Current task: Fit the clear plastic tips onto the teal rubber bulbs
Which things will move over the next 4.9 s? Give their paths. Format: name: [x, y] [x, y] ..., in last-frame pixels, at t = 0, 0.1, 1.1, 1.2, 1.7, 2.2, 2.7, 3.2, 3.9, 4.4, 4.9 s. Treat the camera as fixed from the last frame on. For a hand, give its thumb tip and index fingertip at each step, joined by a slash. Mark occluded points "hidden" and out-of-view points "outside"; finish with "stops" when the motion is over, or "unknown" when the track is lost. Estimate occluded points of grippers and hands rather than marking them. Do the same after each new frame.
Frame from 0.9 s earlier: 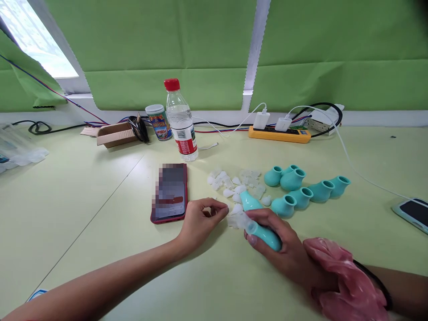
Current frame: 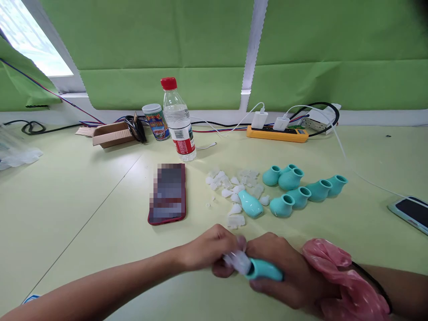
teal rubber bulb: [265, 270] [269, 295] [289, 198] [289, 148] [264, 159] stops
teal rubber bulb: [251, 204] [251, 204] [251, 204] [251, 204] [251, 204] [255, 209] [289, 161] stops
clear plastic tip: [238, 261] [220, 220] hidden hidden hidden hidden hidden hidden hidden hidden hidden
pile of clear plastic tips: [234, 189] [234, 189] [234, 189] [234, 189] [234, 189] [234, 189] [234, 189] [236, 208] [238, 217] [234, 221] [232, 225]
left hand: [246, 233]/[224, 260] [228, 205]/[217, 237] [224, 230]/[236, 208] [224, 230]/[238, 210] [233, 228]/[238, 204] [236, 227]/[235, 199] [260, 202]/[252, 172] [247, 182]/[254, 182] [232, 189]/[244, 176] [245, 196]/[258, 188] [249, 195]/[259, 190]
right hand: [252, 291]/[247, 284] [256, 309]/[250, 291] [287, 200]/[276, 182] [287, 145]/[279, 147] [264, 150]/[263, 141] [247, 195]/[238, 180] [291, 156]/[298, 155] [274, 266]/[251, 236] [233, 227]/[232, 191] [238, 231]/[229, 201] [235, 231]/[227, 198]

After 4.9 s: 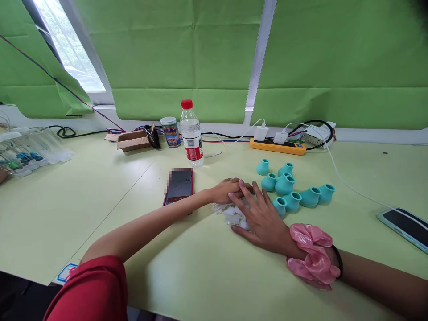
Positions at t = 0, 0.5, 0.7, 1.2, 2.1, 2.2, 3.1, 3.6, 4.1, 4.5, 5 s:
pile of clear plastic tips: [231, 215] [242, 227] [240, 222] [235, 198] [233, 197] [233, 196] [234, 191] stops
clear plastic connector tube: hidden hidden hidden hidden hidden hidden hidden [236, 223] [235, 211] stops
left hand: [248, 195]/[257, 192] [241, 216]/[244, 197] [238, 218]/[239, 195] [239, 241]/[242, 228] [231, 215]/[232, 216] [231, 214]/[232, 216] [213, 217]/[214, 217] [239, 226]/[240, 221] [232, 206]/[234, 208] [240, 213]/[241, 209] [240, 214]/[242, 216]
right hand: [235, 224]/[228, 195] [246, 238]/[238, 208] [239, 243]/[232, 209] [243, 220]/[237, 216] [244, 215]/[240, 218] [244, 214]/[237, 213] [244, 215]/[240, 217] [245, 230]/[243, 234] [247, 223]/[244, 223] [242, 214]/[242, 213] [243, 213]/[239, 209]

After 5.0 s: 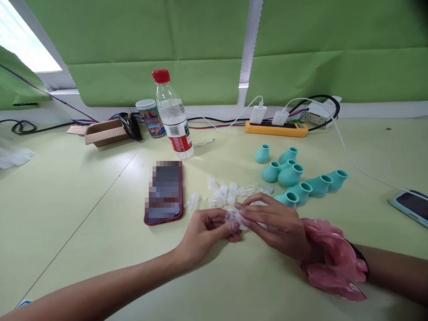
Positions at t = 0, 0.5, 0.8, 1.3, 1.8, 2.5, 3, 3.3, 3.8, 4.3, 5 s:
teal rubber bulb: [288, 200] [288, 200] [288, 200] [288, 200] [285, 202] [262, 210] [258, 220] [257, 226] [264, 226] [261, 240] [217, 246]
clear plastic connector tube: [233, 218] [233, 219] [233, 215] [231, 223] [228, 220] [227, 218] [228, 219] [228, 220] [233, 229] [234, 242] [230, 224]
left hand: [241, 224]/[244, 224] [239, 223]/[242, 226] [238, 221]/[241, 216] [240, 227]/[237, 219] [238, 228]/[225, 218] [236, 223]/[226, 217] [235, 222]/[227, 218] [234, 224]/[222, 220] [243, 243]/[233, 233] [248, 263]/[239, 243] [240, 235]/[231, 221]
right hand: [245, 221]/[240, 219] [244, 223]/[236, 220] [245, 225]/[237, 209] [242, 229]/[236, 227] [278, 206]/[280, 190] [265, 217]/[254, 204] [260, 228]/[246, 217] [249, 224]/[243, 218] [245, 241]/[247, 222] [251, 275]/[235, 233] [249, 213]/[248, 218]

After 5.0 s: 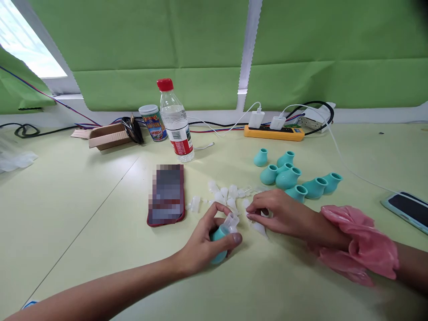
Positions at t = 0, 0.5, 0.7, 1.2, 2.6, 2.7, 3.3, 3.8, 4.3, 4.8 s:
teal rubber bulb: [219, 244] [218, 238] [220, 236] [222, 240] [248, 201] [246, 173] [240, 168] stops
clear plastic connector tube: [231, 224] [233, 229] [234, 228] [236, 234] [259, 184] [254, 159] [242, 156] stops
translucent white nozzle tip: [251, 215] [244, 220] [246, 220] [247, 226] [266, 169] [258, 147] [244, 148] stops
left hand: [241, 233]/[232, 221] [245, 238]/[240, 230] [246, 241]/[241, 229] [248, 246]/[244, 238] [220, 230]/[225, 199] [226, 232]/[236, 206] [229, 226]/[236, 227] [212, 209]/[226, 201] [223, 226]/[236, 217] [233, 230]/[237, 218]
right hand: [249, 214]/[248, 219] [249, 226]/[241, 217] [250, 227]/[241, 218] [255, 232]/[243, 228] [263, 178]/[264, 176] [256, 147]/[258, 149] [245, 169]/[240, 164] [251, 228]/[249, 222] [255, 231]/[254, 226] [247, 222]/[244, 222]

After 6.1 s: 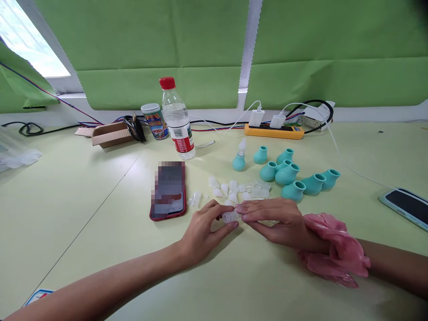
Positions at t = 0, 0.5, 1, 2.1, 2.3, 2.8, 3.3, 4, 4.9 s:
teal rubber bulb: [268, 171] [268, 171] [268, 171] [268, 171] [268, 171] [268, 171] [268, 170] [264, 199] [256, 220]
left hand: [236, 224]/[234, 212] [232, 222]/[232, 212] [232, 225]/[232, 218] [235, 229]/[232, 223] [233, 225]/[233, 208] [229, 223]/[232, 206] [232, 223]/[232, 204] [231, 220]/[227, 219] [238, 223]/[231, 217]
right hand: [246, 223]/[243, 225] [244, 225]/[238, 223] [243, 224]/[236, 210] [247, 197]/[242, 183] [245, 199]/[238, 185] [248, 196]/[234, 187] [268, 173]/[273, 165] [261, 206]/[259, 193] [255, 214]/[248, 216]

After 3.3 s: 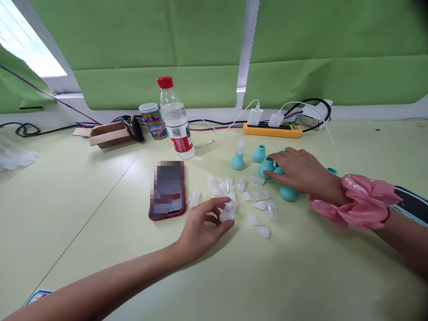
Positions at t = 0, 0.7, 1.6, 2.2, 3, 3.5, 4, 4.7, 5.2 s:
teal rubber bulb: [266, 169] [262, 197] [254, 218] [260, 233] [224, 229] [216, 239] [217, 228] [217, 230] [217, 232]
clear plastic connector tube: [227, 213] [233, 210] [234, 216] [237, 236] [218, 204] [225, 212] [232, 223] [234, 230] [233, 227]
translucent white nozzle tip: hidden hidden hidden hidden hidden [243, 196] [245, 216] [244, 223] [242, 220]
left hand: [231, 221]/[231, 203] [230, 218]/[226, 217] [237, 222]/[230, 215] [240, 244]/[242, 235] [218, 194]/[225, 196] [236, 220]/[228, 209] [241, 235]/[232, 222] [238, 237]/[235, 221] [237, 234]/[235, 218]
right hand: [267, 172]/[272, 163] [260, 204]/[258, 191] [254, 212]/[247, 215] [256, 250]/[247, 233] [249, 206]/[244, 193] [244, 201]/[242, 196] [248, 224]/[238, 216] [245, 233]/[244, 233] [241, 230]/[236, 226]

